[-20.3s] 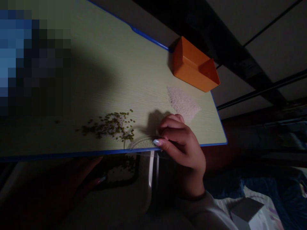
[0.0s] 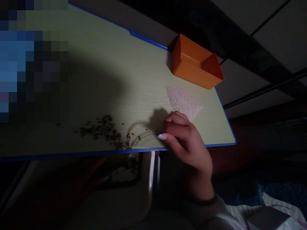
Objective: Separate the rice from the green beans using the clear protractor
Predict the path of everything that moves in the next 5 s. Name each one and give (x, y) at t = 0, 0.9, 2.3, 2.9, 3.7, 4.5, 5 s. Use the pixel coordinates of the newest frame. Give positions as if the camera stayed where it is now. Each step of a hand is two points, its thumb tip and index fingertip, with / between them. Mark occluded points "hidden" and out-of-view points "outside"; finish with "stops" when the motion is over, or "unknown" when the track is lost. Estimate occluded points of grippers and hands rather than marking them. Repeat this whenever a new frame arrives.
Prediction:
clear plastic protractor: (148, 141) (160, 125) (158, 133) (153, 139) (155, 136) (148, 138) (154, 133)
right hand: (158, 133)/(166, 145) (167, 117)/(173, 131) (167, 124)/(174, 137) (162, 131)/(170, 143) (165, 127)/(172, 141) (158, 131)/(165, 144) (163, 126)/(170, 140)

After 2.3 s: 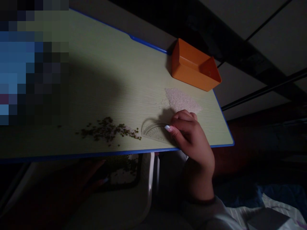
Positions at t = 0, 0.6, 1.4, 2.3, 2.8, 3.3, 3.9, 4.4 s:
clear plastic protractor: (158, 134) (153, 140) (155, 137) (148, 139) (154, 135) (157, 133) (154, 136) (152, 138)
right hand: (167, 125)/(173, 138) (161, 132)/(170, 144) (165, 129)/(172, 143) (158, 132)/(165, 145) (163, 127)/(170, 141) (165, 126)/(170, 139) (163, 128)/(170, 142) (161, 130)/(169, 143)

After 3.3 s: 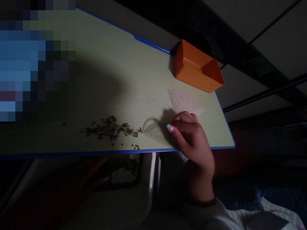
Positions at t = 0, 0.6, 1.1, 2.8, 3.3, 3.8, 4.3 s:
clear plastic protractor: (159, 134) (157, 136) (155, 138) (154, 137) (153, 138) (136, 138) (134, 145)
right hand: (168, 126)/(173, 140) (166, 128)/(173, 143) (164, 130)/(172, 144) (163, 129)/(172, 144) (162, 130)/(170, 144) (144, 129)/(150, 139) (141, 134)/(150, 145)

